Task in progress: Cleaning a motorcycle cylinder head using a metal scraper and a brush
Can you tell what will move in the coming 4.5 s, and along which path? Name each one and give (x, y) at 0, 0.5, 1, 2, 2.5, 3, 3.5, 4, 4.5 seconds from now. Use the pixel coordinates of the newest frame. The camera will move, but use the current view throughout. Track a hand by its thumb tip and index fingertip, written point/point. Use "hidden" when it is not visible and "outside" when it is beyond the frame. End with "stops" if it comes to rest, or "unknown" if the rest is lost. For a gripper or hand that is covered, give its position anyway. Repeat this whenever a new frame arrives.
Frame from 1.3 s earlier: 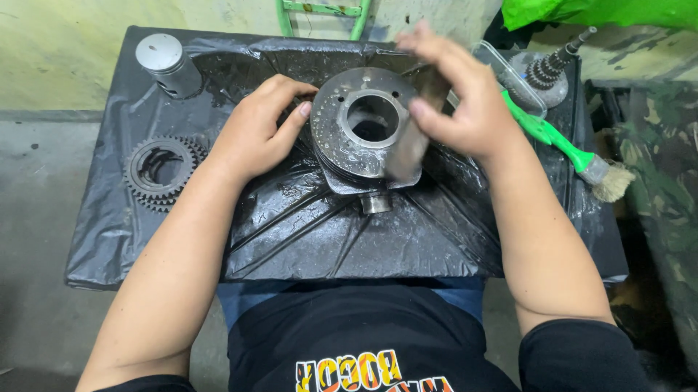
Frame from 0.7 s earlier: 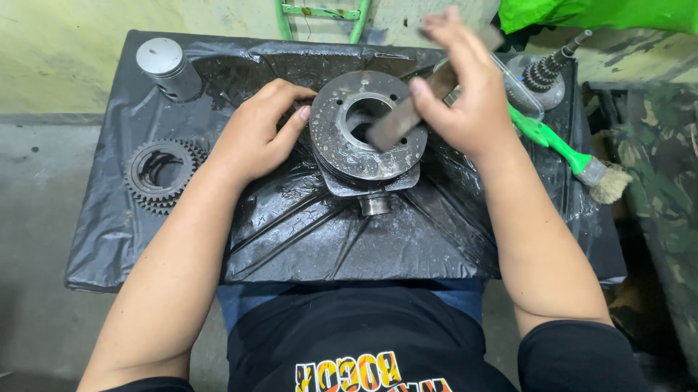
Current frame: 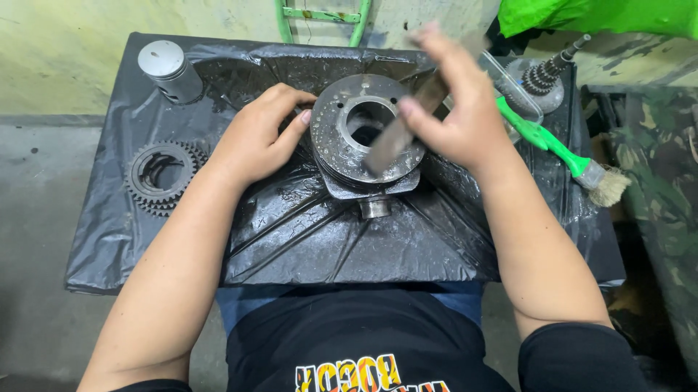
flat rusty metal scraper bar: (424, 103) (424, 107) (435, 83) (429, 94) (423, 104) (416, 131) (406, 132) (415, 137) (404, 141)
right hand: (402, 101)/(410, 40) (401, 107)/(407, 41) (405, 93)/(431, 17) (421, 84)/(413, 45) (407, 107)/(404, 94) (401, 131)/(402, 52) (390, 130)/(409, 35) (400, 137)/(411, 38) (387, 143)/(402, 38)

